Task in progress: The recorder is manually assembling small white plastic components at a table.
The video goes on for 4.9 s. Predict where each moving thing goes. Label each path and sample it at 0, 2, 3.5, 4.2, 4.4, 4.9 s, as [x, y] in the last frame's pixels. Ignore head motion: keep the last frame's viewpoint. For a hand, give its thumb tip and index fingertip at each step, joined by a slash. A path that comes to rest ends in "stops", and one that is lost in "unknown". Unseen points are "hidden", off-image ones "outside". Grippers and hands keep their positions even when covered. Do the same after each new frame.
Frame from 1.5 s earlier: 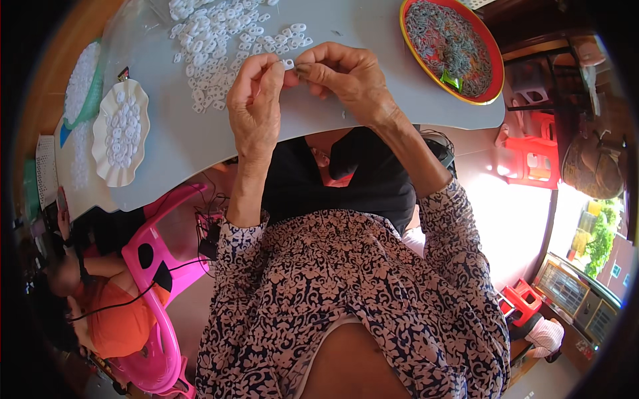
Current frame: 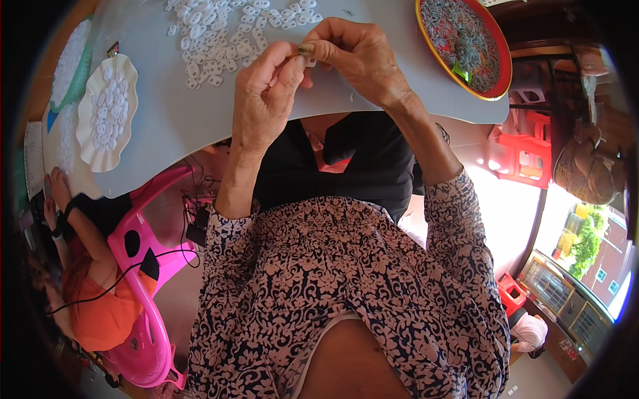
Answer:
small white plastic plate with holes: [310, 61] [304, 56] [336, 44] [329, 45] [327, 48] [327, 50]
small white oval plastic cap: hidden hidden [315, 20] [315, 35] stops
left hand: [303, 56]/[306, 60] [298, 56]/[302, 54] [305, 9]/[312, 10] [308, 25]/[313, 16] [310, 23]/[315, 18] [318, 21]/[319, 19]
right hand: [304, 48]/[304, 51] [306, 48]/[304, 54] [342, 50]/[338, 48] [338, 44]/[331, 40] [334, 48]/[326, 38] [334, 50]/[333, 34]

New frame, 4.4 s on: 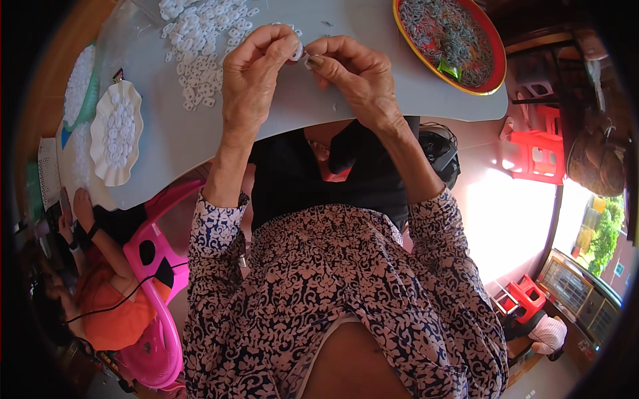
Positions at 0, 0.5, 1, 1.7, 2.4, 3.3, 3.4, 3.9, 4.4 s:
small white plastic plate with holes: [309, 62] [308, 64] [310, 63] [313, 58] [311, 56] [311, 56] [313, 56] [316, 55] [322, 54]
small white oval plastic cap: [297, 52] [296, 49] [298, 54] [299, 78] [296, 76] [298, 78] [301, 80] [304, 81] [295, 69]
left hand: [289, 40]/[295, 35] [297, 37]/[299, 35] [298, 38]/[301, 37] [302, 63]/[297, 69] [302, 58]/[300, 62] [302, 60]/[301, 66] [306, 62]/[304, 66] [307, 63]/[304, 65] [296, 49]/[302, 48]
right hand: [314, 62]/[308, 52] [315, 63]/[313, 48] [319, 63]/[314, 50] [317, 62]/[313, 47] [314, 63]/[309, 57] [317, 59]/[310, 60] [318, 60]/[311, 59] [319, 59]/[315, 60] [325, 57]/[320, 59]

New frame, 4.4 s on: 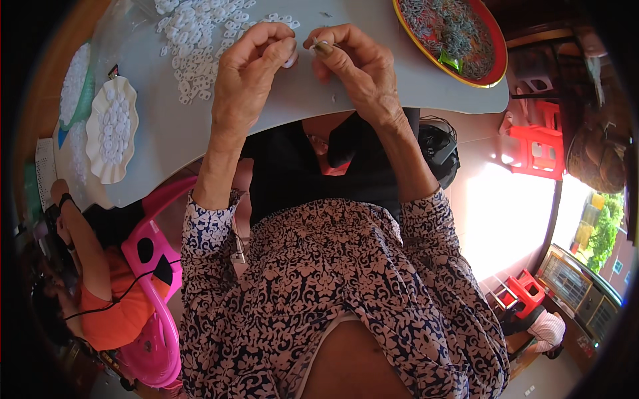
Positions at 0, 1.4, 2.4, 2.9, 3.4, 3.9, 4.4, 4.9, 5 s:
small white plastic plate with holes: [318, 45] [313, 52] [293, 38] [297, 37] [293, 39] [298, 44] stops
left hand: [290, 40]/[297, 39] [296, 50]/[305, 62] [285, 38]/[291, 46] [289, 37]/[294, 44] [286, 39]/[286, 43] [290, 45]/[290, 47] [293, 45]/[296, 46] stops

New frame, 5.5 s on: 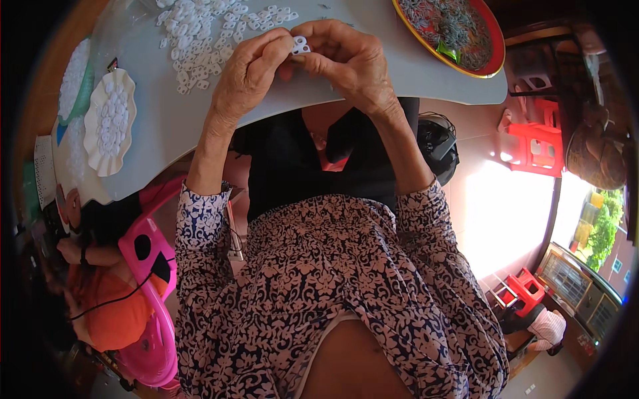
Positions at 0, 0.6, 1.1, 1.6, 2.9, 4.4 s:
small white plastic plate with holes: [300, 45] [300, 34] [301, 35] [296, 27] [302, 35] [304, 47]
left hand: [287, 40]/[288, 47] [291, 30]/[295, 36] [290, 27]/[295, 31] [284, 23]/[291, 22] [290, 25]/[296, 35] [293, 38]/[296, 56]
right hand: [297, 62]/[296, 34] [307, 44]/[303, 26] [298, 50]/[299, 24] [291, 40]/[302, 20] [294, 50]/[309, 30] [311, 42]/[304, 38]

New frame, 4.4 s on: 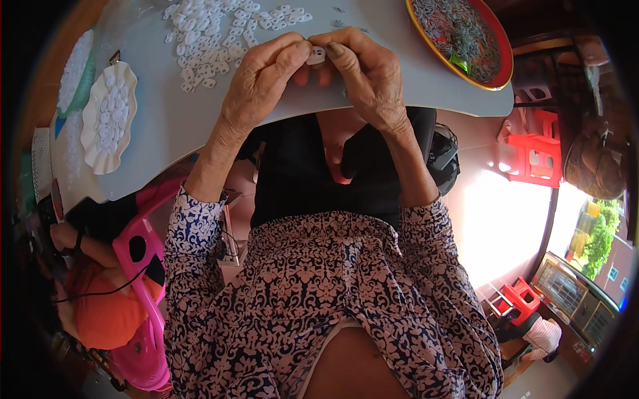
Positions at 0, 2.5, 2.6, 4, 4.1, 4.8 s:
small white plastic plate with holes: hidden [283, 36] [281, 36] [290, 48] stops
left hand: [306, 45]/[307, 63] [279, 38]/[286, 43] [278, 38]/[286, 44] [282, 43]/[292, 48] stops
right hand: [323, 50]/[316, 45] [293, 28]/[291, 32] [291, 29]/[289, 33] [353, 3]/[352, 3] [352, 2]/[351, 2] outside

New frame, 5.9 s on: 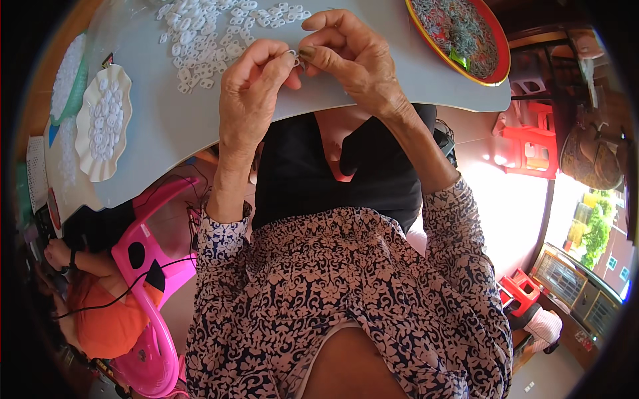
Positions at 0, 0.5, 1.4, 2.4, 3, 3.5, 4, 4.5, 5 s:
small white plastic plate with holes: [294, 58] [296, 59] [300, 63] [297, 61] [295, 51] [301, 55] [304, 47] [310, 35] [310, 41]
left hand: [286, 55]/[292, 56] [290, 56]/[296, 59] [296, 58]/[301, 66] [297, 63]/[303, 64] [296, 56]/[300, 54] outside [247, 11]/[240, 8] [284, 36]/[290, 39] [284, 25]/[298, 35]
right hand: [308, 50]/[306, 27] [303, 53]/[302, 54] [310, 56]/[308, 44] [308, 54]/[308, 55] [303, 49]/[303, 51] [304, 53]/[303, 52] [304, 53]/[304, 49] [316, 42]/[307, 34] [312, 44]/[313, 27]

